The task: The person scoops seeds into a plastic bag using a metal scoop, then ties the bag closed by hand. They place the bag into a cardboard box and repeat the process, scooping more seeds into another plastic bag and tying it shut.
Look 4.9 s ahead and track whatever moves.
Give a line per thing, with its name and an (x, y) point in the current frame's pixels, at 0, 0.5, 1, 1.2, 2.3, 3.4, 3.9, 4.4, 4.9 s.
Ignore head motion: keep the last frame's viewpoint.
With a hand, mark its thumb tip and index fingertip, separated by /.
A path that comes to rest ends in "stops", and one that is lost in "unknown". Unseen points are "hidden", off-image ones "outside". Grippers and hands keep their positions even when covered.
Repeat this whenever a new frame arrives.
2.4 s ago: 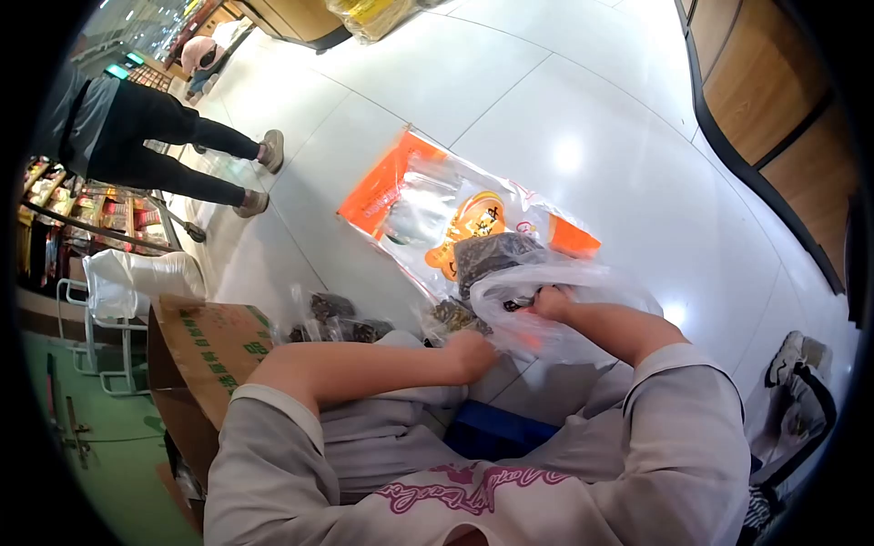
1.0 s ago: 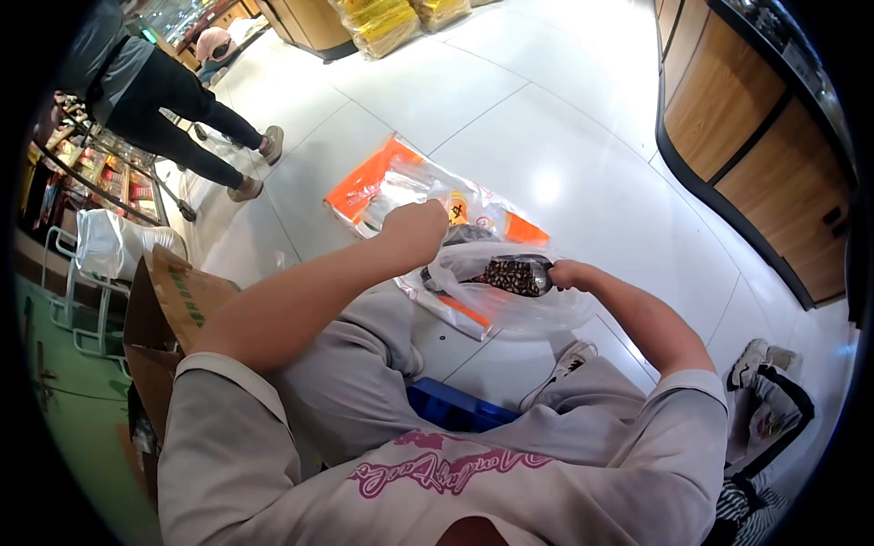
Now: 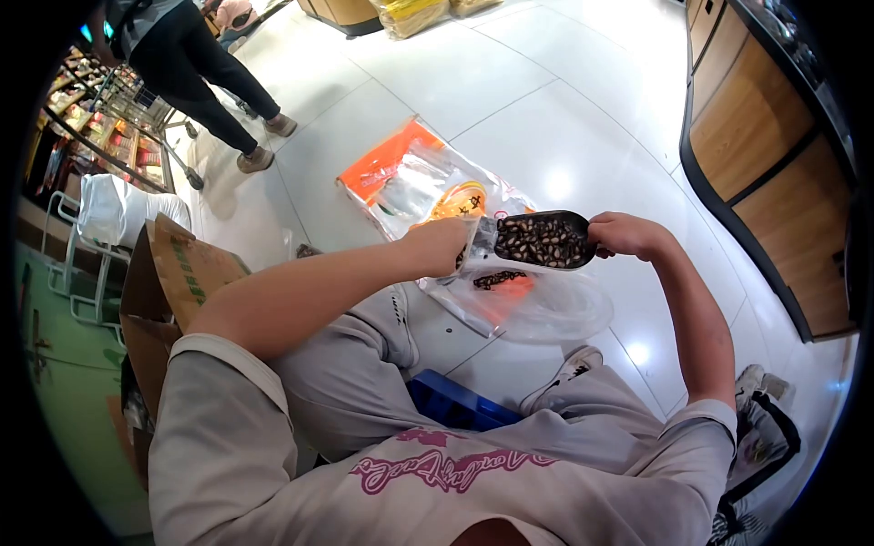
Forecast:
metal scoop: (545, 239) (538, 241) (529, 242) (524, 243) (520, 244) (518, 244) stops
left hand: (463, 261)/(462, 241) (458, 257)/(456, 253) (469, 260)/(470, 239) (470, 264)/(471, 228) (469, 259)/(477, 221) (468, 264)/(475, 229) stops
right hand: (592, 234)/(598, 249) (584, 231)/(591, 247) (574, 233)/(581, 249) (570, 233)/(579, 249) (563, 236)/(571, 251) (555, 233)/(568, 251) (557, 238)/(563, 251) (549, 239)/(559, 247) (554, 245)/(558, 252)

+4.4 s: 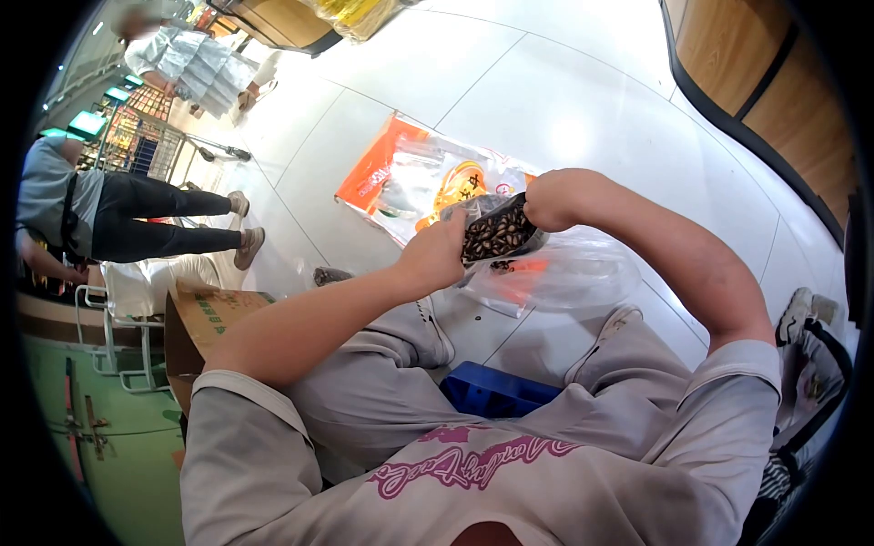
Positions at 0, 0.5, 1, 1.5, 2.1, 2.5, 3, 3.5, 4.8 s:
metal scoop: (501, 229) (500, 231) (502, 233) (501, 231) (498, 229) (496, 231) (496, 233) (488, 237) (534, 257)
small clear plastic bag of seeds: (467, 248) (466, 250) (469, 251) (468, 251) (467, 248) (466, 254) (466, 255) (464, 258) (413, 245)
left hand: (454, 258)/(462, 214) (458, 259)/(464, 217) (458, 261)/(464, 219) (459, 257)/(458, 230) (460, 258)/(458, 230) (458, 258)/(458, 229) (455, 261)/(465, 221) (456, 259)/(461, 217) (388, 237)/(399, 205)
right hand: (535, 210)/(551, 214) (543, 215)/(551, 221) (545, 221)/(552, 224) (545, 226)/(547, 220) (543, 222)/(547, 223) (542, 226)/(545, 225) (543, 228)/(544, 227) (533, 240)/(534, 238) (557, 260)/(560, 261)

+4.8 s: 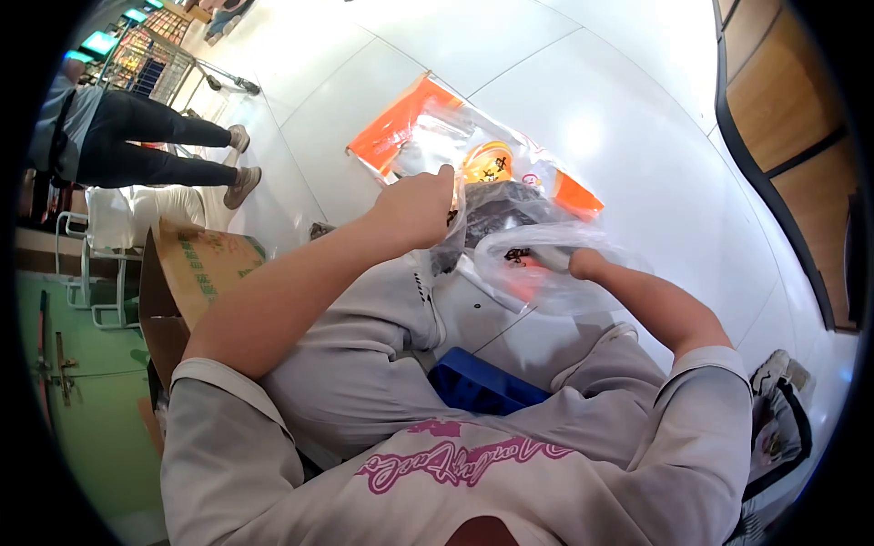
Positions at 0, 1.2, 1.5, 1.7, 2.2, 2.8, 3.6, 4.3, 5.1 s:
metal scoop: (550, 257) (511, 252) (539, 260) (559, 263) (593, 270) (613, 247) (599, 244) (600, 252) (590, 264)
small clear plastic bag of seeds: (449, 229) (434, 218) (460, 232) (483, 245) (497, 262) (519, 251) (526, 250) (528, 257) (532, 263)
left hand: (423, 215)/(440, 179) (420, 213)/(425, 181) (450, 213)/(453, 191) (482, 216)/(486, 195) (513, 229)/(514, 205) (524, 242)/(527, 213) (527, 246)/(531, 220) (527, 255)/(533, 223) (534, 260)/(542, 224)
right hand: (573, 266)/(574, 267) (526, 239)/(530, 237) (564, 251)/(566, 247) (583, 258)/(587, 258) (619, 261)/(619, 263) (649, 237)/(644, 242) (627, 227)/(630, 234) (628, 236)/(624, 237) (601, 247)/(598, 238)

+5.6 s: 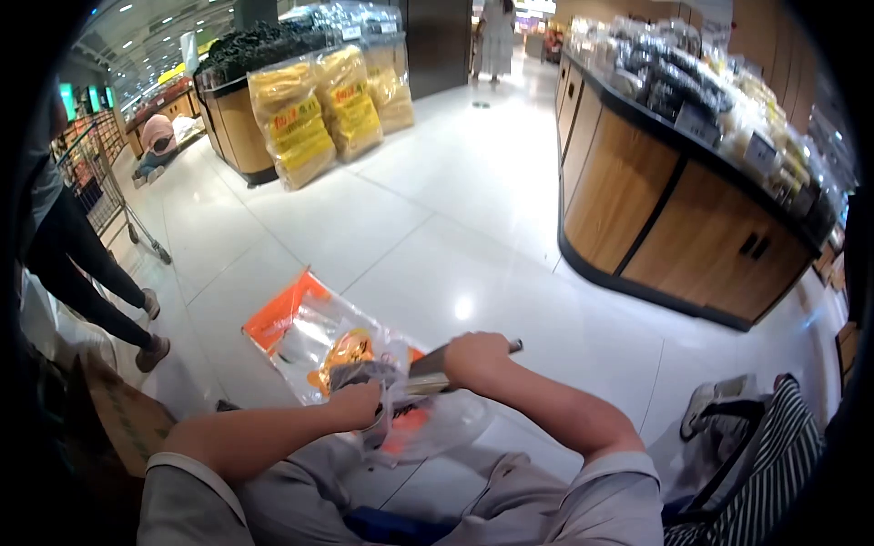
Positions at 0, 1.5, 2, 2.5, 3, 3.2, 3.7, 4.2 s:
metal scoop: (427, 371) (424, 411) stops
small clear plastic bag of seeds: (380, 407) (298, 388) (286, 383) (305, 382) (293, 378) (282, 387) (271, 389) (283, 386)
left hand: (374, 405)/(369, 389) (282, 386)/(288, 389) (270, 383)/(276, 385) (286, 378)/(293, 381) (280, 377)/(282, 374) (270, 382)/(272, 379) (259, 388)/(262, 387) (269, 387)/(271, 386)
right hand: (458, 369)/(458, 363) (366, 467)/(359, 460) (377, 469)/(377, 465) (387, 429)/(384, 426) (342, 394)/(350, 395) (344, 397)/(350, 391) (357, 397)/(359, 396) (381, 404)/(383, 401)

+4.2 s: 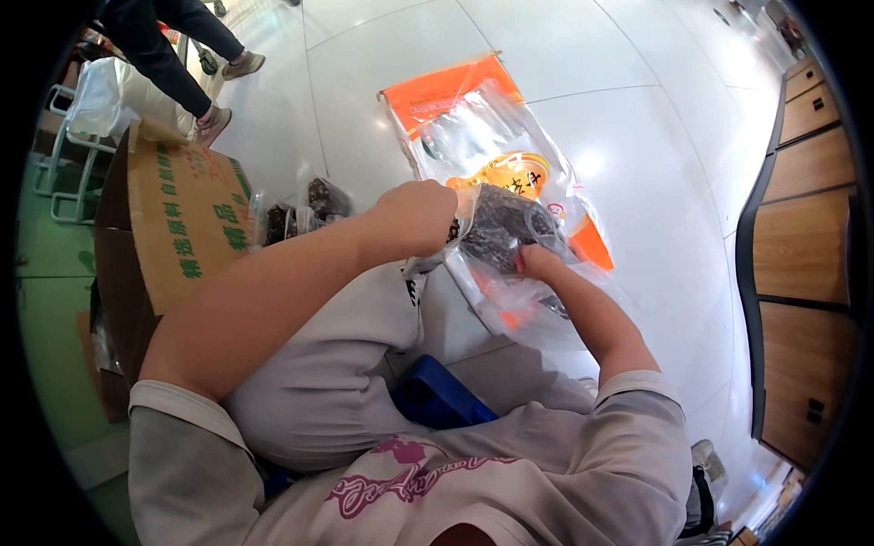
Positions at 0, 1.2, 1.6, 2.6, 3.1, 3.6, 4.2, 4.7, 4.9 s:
small clear plastic bag of seeds: (451, 232) (457, 239) (480, 242) (541, 294) (523, 282) (495, 274) (490, 231) (469, 237) (475, 228)
left hand: (427, 227)/(429, 222) (439, 229)/(437, 224) (459, 231)/(462, 224) (551, 282)/(562, 243) (512, 268)/(522, 260) (477, 257)/(478, 263) (469, 219)/(506, 200) (446, 227)/(474, 206) (452, 217)/(481, 200)
right hand: (520, 264)/(522, 259) (517, 274)/(518, 267) (543, 244)/(543, 250) (573, 244)/(563, 251) (585, 254)/(579, 270) (533, 286)/(534, 270) (511, 280)/(519, 261) (512, 274)/(520, 262) (514, 262)/(525, 242)

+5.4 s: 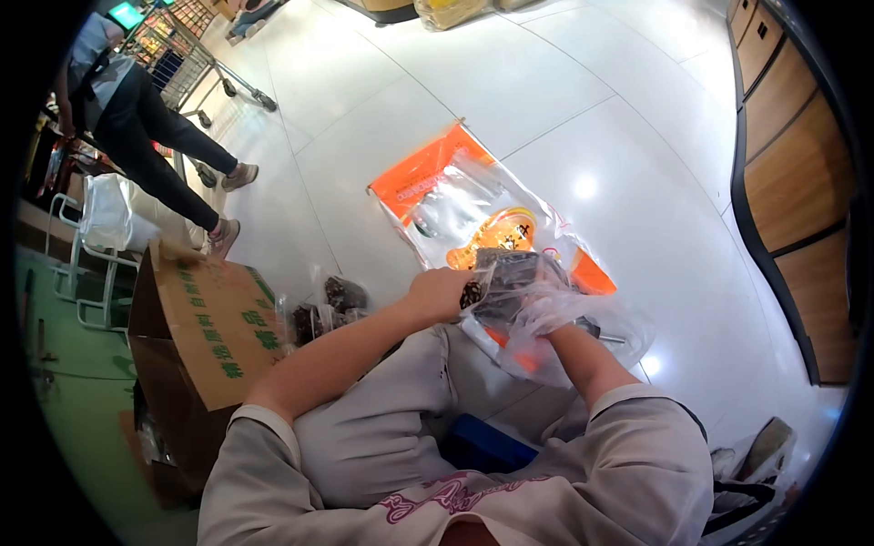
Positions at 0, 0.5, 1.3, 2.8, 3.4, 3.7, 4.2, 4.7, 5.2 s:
small clear plastic bag of seeds: (470, 293) (470, 301) (503, 315) (596, 375) (594, 354) (590, 334) (565, 330) (572, 334) (573, 345)
left hand: (456, 297)/(474, 277) (459, 303)/(480, 280) (473, 312)/(510, 277) (584, 378)/(611, 331) (581, 353)/(608, 331) (580, 330)/(605, 305) (555, 332)/(576, 301) (566, 349)/(578, 305) (572, 359)/(582, 313)
right hand: (523, 283)/(541, 255) (511, 304)/(520, 290) (557, 334)/(572, 342) (602, 338)/(615, 347) (610, 336)/(621, 345) (603, 336)/(616, 344) (595, 329)/(608, 337) (593, 323)/(603, 333) (573, 332)/(584, 342)

